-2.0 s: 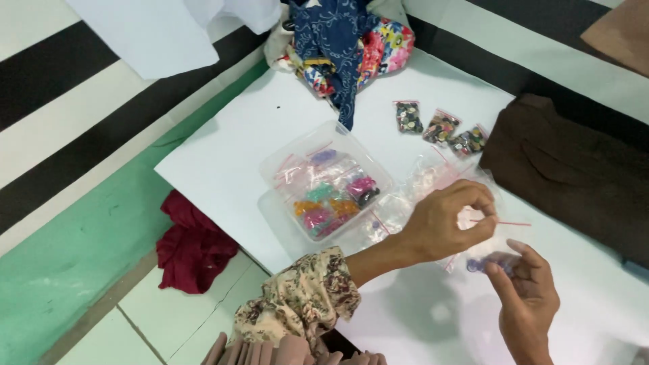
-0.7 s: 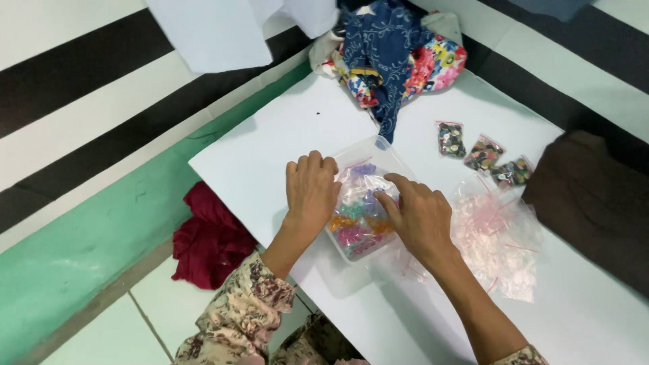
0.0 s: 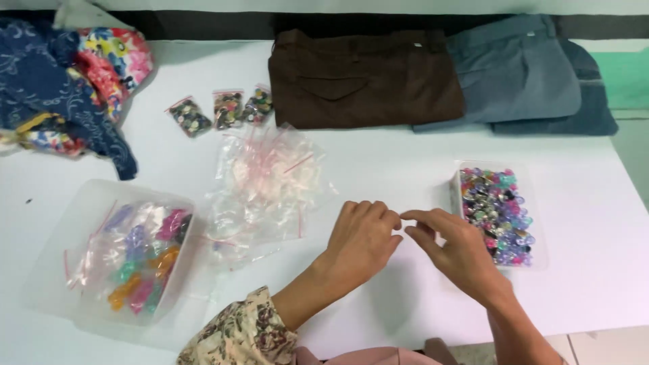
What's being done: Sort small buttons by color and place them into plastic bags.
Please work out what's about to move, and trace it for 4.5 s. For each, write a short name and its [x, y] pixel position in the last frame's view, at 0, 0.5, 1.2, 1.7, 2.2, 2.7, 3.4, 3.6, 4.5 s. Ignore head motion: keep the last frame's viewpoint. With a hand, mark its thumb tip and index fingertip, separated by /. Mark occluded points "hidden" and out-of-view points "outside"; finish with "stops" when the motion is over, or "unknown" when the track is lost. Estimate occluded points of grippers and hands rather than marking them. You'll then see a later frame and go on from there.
left hand: [397, 237]/[394, 228] [472, 233]/[469, 217] [465, 177]/[480, 178] [464, 223]/[467, 231] [464, 222]/[470, 227] [463, 218]/[461, 212] [369, 224]/[369, 217] [374, 223]/[376, 210] [456, 208]/[457, 208]
right hand: [410, 233]/[403, 217] [501, 247]/[499, 215] [513, 197]/[510, 187] [491, 226]/[492, 216] [496, 235]/[492, 226] [474, 230]/[477, 224] [389, 224]/[387, 220] [394, 221]/[393, 215] [478, 225]/[479, 217]

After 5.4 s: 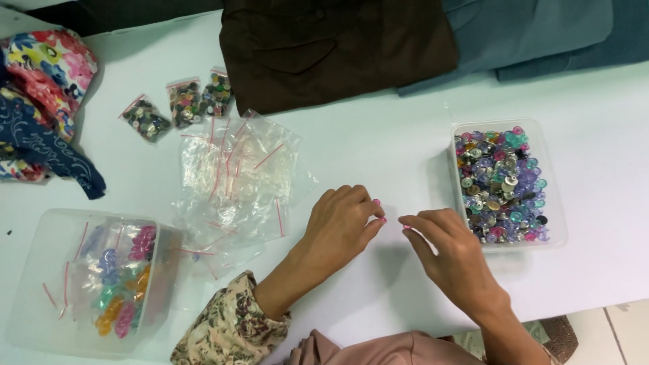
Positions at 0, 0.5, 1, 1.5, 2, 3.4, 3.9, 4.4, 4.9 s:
pink button: [383, 220] [366, 221] stops
pink button: [406, 228] [377, 224] stops
left hand: [381, 219]/[379, 215] [361, 231]/[362, 217] [389, 220]/[392, 215] [482, 216]/[475, 221] [475, 214]/[478, 224] [360, 248]/[361, 243] [392, 242]/[392, 236] [517, 227]/[523, 234] [503, 211]/[502, 220]
right hand: [406, 233]/[403, 219] [375, 227]/[373, 220] [406, 233]/[404, 218] [498, 236]/[501, 229] [509, 234]/[496, 234] [379, 248]/[378, 240] [412, 254]/[411, 244] [581, 241]/[545, 228] [573, 216]/[538, 205]

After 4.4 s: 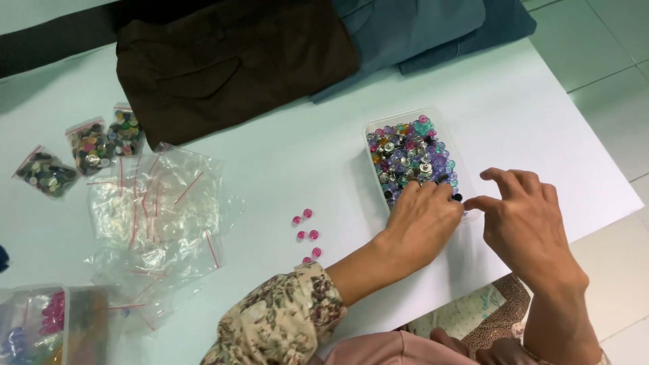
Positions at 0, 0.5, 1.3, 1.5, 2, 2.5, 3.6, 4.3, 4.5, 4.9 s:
pink button: hidden hidden hidden hidden [296, 198] [294, 203] [289, 211] stops
pink button: hidden hidden hidden hidden [336, 209] [302, 201] [298, 207] stops
pink button: hidden hidden hidden hidden hidden hidden hidden [366, 183] [334, 240] [308, 280]
pink button: hidden hidden hidden hidden hidden hidden hidden [397, 191] [363, 238] [323, 277]
left hand: [440, 211]/[448, 216] [428, 197]/[430, 206] [423, 198]/[418, 193] [410, 204]/[406, 200] [289, 204]/[287, 200] [285, 207]/[285, 203] [394, 127]/[394, 132] [363, 183]/[359, 183] [329, 239]/[324, 237] [305, 283]/[299, 277]
right hand: [496, 212]/[466, 206] [484, 191]/[454, 186] [465, 205]/[475, 217] [459, 211]/[467, 217] [333, 212]/[334, 205] [298, 201]/[301, 198] [410, 178]/[411, 170] [398, 200]/[395, 185] [360, 247]/[356, 233] [320, 287]/[314, 275]

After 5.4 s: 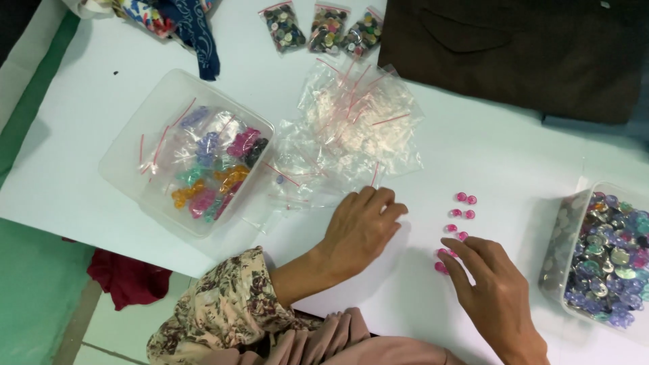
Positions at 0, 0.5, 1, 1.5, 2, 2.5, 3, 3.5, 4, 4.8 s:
clear zip bag with red seal: [355, 176] [354, 180] [388, 202] [450, 200] [461, 214] [454, 213] [439, 220] [432, 201] stops
left hand: [394, 222]/[400, 211] [364, 198]/[358, 202] [384, 211]/[381, 194] [452, 198]/[444, 201] [457, 214]/[452, 214] [453, 212]/[444, 210] [446, 246]/[469, 196] [438, 226]/[449, 184] [440, 227]/[450, 182] [436, 228]/[446, 188]
right hand: [446, 256]/[445, 240] [387, 204]/[386, 191] [406, 202]/[402, 197] [486, 215]/[496, 204] [467, 226]/[479, 213] [458, 227]/[467, 216] [449, 236]/[449, 227] [474, 206]/[481, 195] [459, 200]/[464, 189] [465, 213]/[471, 199]

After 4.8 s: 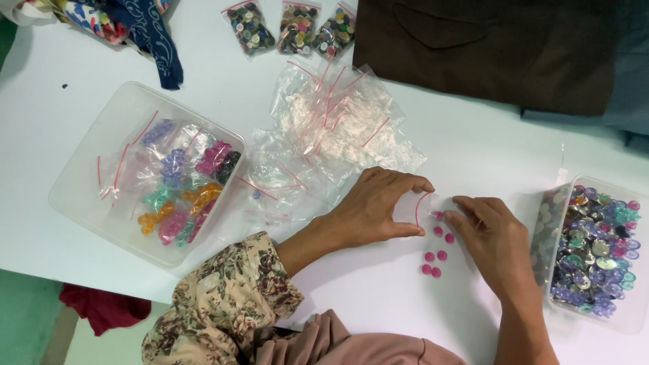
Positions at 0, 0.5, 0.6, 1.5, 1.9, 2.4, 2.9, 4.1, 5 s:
clear zip bag with red seal: [416, 208] [416, 211] [417, 212] [416, 213] [417, 217] [420, 220] [420, 220] [420, 224] [415, 218]
left hand: [422, 236]/[430, 193] [423, 237]/[430, 191] [423, 238]/[430, 195] [421, 240]/[430, 198] [422, 243]/[431, 202] [422, 246]/[433, 204] [423, 247]/[433, 205] [423, 251]/[434, 209] [430, 196]/[447, 197]
right hand: [450, 216]/[455, 200] [446, 216]/[448, 206] [449, 219]/[451, 206] [431, 237]/[430, 231] [440, 231]/[441, 215] [441, 261]/[433, 245] [437, 253]/[431, 243] [418, 283]/[409, 278] [430, 232]/[437, 199]

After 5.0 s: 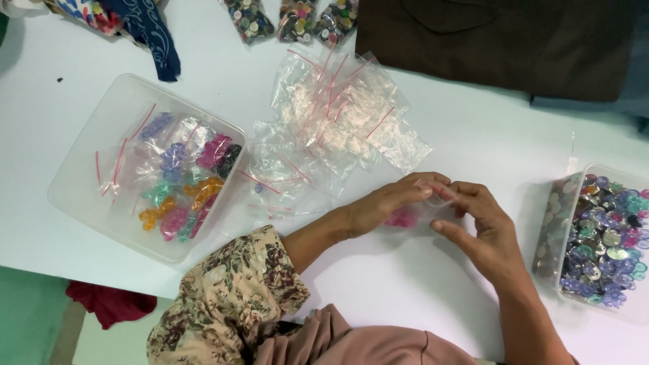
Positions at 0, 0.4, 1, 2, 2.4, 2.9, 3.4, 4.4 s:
clear zip bag with red seal: [418, 210] [447, 192] [461, 192] [444, 190] [448, 192] [452, 194] [458, 201] [456, 189]
left hand: [433, 188]/[451, 189] [433, 202]/[433, 197] [436, 209]/[434, 201] [433, 204]/[424, 200] [438, 207]/[433, 206] [441, 211]/[435, 208] [437, 208]/[430, 211] [438, 208]/[434, 205]
right hand: [433, 225]/[440, 190] [453, 206]/[451, 206] [440, 209]/[442, 207] [443, 210]/[444, 202] [449, 215]/[450, 216] [447, 213]/[446, 221] [439, 212]/[440, 210] [464, 201]/[461, 204]

